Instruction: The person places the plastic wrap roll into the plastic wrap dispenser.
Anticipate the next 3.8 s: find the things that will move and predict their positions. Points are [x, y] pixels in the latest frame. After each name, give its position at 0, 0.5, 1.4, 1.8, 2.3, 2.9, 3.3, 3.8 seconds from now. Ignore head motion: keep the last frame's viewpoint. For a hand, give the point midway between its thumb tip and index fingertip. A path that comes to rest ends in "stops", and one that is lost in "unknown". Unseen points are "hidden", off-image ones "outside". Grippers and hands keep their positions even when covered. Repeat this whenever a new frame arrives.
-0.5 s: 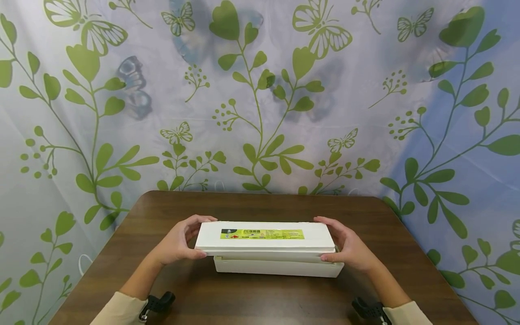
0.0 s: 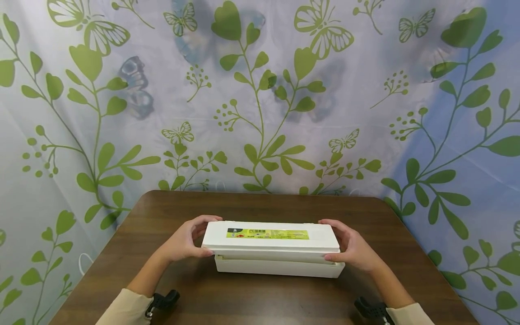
white dispenser lid with green label: [271, 237] [275, 236] [281, 237] [281, 238] [280, 240] stops
left hand: [219, 236] [225, 234] [232, 235] [231, 236] [231, 240] [230, 241] stops
right hand: [327, 239] [330, 239] [334, 241] [333, 242] [334, 245] stops

